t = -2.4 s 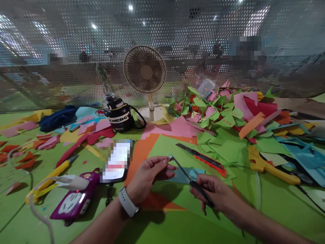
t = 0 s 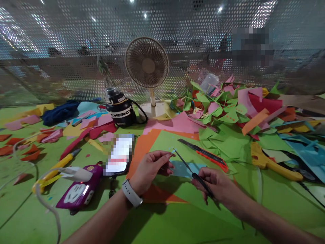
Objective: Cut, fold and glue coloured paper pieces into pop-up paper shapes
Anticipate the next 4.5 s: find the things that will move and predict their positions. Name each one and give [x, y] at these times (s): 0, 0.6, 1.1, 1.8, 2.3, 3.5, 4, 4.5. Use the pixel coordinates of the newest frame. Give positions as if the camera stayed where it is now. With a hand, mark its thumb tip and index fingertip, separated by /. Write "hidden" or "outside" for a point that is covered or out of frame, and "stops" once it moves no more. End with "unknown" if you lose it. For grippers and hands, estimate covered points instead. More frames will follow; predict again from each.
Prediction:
black-handled scissors: [196, 176] [197, 174] [195, 178] [196, 178] [196, 179] [221, 165] [218, 162] [222, 169]
left hand: [173, 155]/[173, 158] [172, 152]/[172, 154] [174, 156]/[175, 157] [173, 157]/[174, 157] [174, 158]/[175, 158] [167, 161]/[164, 143] [176, 178]/[166, 152] unknown
right hand: [189, 185]/[199, 186] [190, 182]/[199, 187] [190, 188]/[199, 189] [191, 189]/[200, 189] [192, 190]/[200, 189] [214, 160]/[220, 164] [225, 169]/[231, 171] [234, 185]/[238, 183]

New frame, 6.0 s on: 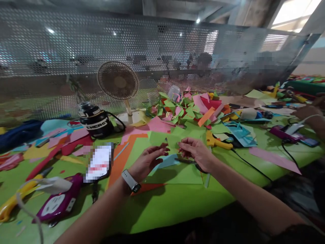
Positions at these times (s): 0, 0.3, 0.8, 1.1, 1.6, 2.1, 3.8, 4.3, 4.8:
folded green paper card: [173, 144] [160, 144] [158, 144] [160, 151] [157, 154] [158, 151] hidden [155, 148] [153, 145]
yellow hot glue gun: [215, 141] [215, 141] [215, 141] [215, 141] [215, 141] [220, 140] [223, 122] [188, 126] [178, 132]
left hand: [167, 151]/[167, 146] [162, 147]/[163, 146] [151, 151]/[149, 137] [152, 155]/[152, 148] [151, 155]/[147, 152] [152, 156]/[147, 152] unknown
right hand: [177, 145]/[180, 147] [168, 156]/[171, 159] [169, 147]/[172, 149] [171, 153]/[172, 154] [223, 148]/[218, 139] [230, 146]/[224, 136] [219, 131]/[223, 134] [178, 130]/[179, 132] [169, 139]/[171, 138]

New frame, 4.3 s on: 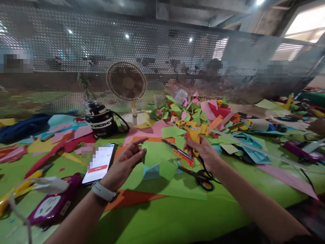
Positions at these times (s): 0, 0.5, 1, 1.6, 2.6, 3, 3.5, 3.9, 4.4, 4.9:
folded green paper card: [158, 155] [157, 151] [156, 157] [153, 151] [147, 150] [146, 150] [146, 149] [145, 148] [151, 153] [146, 149]
yellow hot glue gun: [196, 135] [172, 139] [175, 140] [188, 132] [161, 152] [162, 152] [163, 152] [161, 155] [196, 159] [234, 161]
left hand: [146, 151]/[147, 140] [145, 151]/[144, 141] [147, 161]/[147, 158] [145, 151]/[143, 154] [145, 153]/[141, 154] [145, 153]/[142, 155] [145, 152]/[141, 155] [145, 155]/[143, 156] [141, 151]/[138, 151] [132, 146]/[127, 146]
right hand: [185, 138]/[185, 140] [174, 146]/[176, 145] [173, 147]/[177, 145] [190, 135]/[188, 134] [167, 161]/[174, 169] [167, 161]/[176, 170] [167, 161]/[175, 169] [166, 166]/[167, 165] [197, 167]/[199, 156] [235, 167]/[236, 160]

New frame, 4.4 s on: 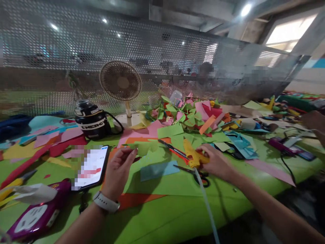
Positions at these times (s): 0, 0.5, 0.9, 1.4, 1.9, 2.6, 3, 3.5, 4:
folded green paper card: [148, 153] [143, 149] [138, 149] [135, 147] [139, 148] [152, 156] [150, 157] [147, 156] [147, 156]
yellow hot glue gun: [193, 156] [227, 157] [226, 158] stops
left hand: [139, 151]/[135, 151] [128, 146]/[123, 147] [122, 143]/[118, 145] [121, 143]/[118, 145] [122, 143]/[119, 145] [143, 153]/[141, 157] stops
right hand: [194, 165]/[195, 155] [228, 163]/[229, 157] [204, 157]/[202, 146] [146, 179]/[149, 161] [165, 142]/[155, 148] [159, 144]/[148, 145] [152, 151]/[145, 147] [150, 160]/[145, 147] [149, 158]/[144, 146]

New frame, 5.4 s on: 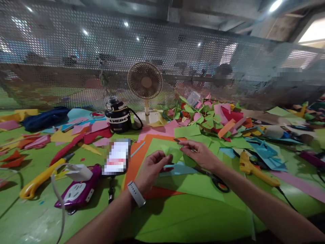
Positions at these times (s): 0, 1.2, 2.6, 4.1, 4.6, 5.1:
folded green paper card: [177, 152] [176, 151] [172, 150] [174, 151] [170, 147] [162, 143]
yellow hot glue gun: [252, 169] [271, 160] [194, 155] [248, 167] [253, 164] [253, 167]
left hand: [173, 155]/[166, 158] [169, 152]/[164, 154] [171, 154]/[167, 157] [167, 151]/[163, 152] [159, 146]/[154, 147] [153, 142]/[148, 143]
right hand: [182, 147]/[179, 144] [257, 167]/[255, 168] [188, 163]/[186, 159] [240, 171]/[247, 170] [254, 170]/[256, 167] [202, 162]/[200, 149]

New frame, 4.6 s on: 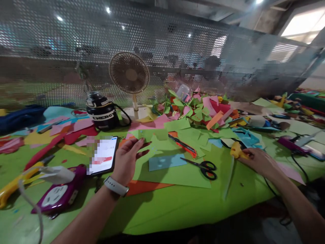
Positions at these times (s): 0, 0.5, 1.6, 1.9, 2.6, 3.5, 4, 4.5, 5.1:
folded green paper card: [157, 141] [149, 138] [148, 139] [149, 139] stops
light blue paper strip: [168, 162] [168, 162] [168, 162] [168, 162] [168, 162] [168, 162] [168, 162] [168, 162] [154, 168]
left hand: [146, 140]/[141, 142] [139, 137]/[134, 139] [140, 138]/[137, 140] [141, 138]/[136, 141] [144, 140]/[140, 143] stops
right hand: [239, 157]/[241, 154] [190, 154]/[189, 141] [156, 145]/[154, 144] [169, 139]/[160, 145] [165, 135]/[158, 137] [171, 139]/[160, 147] [162, 157]/[158, 151] [160, 162]/[159, 150] [158, 191]/[156, 169]

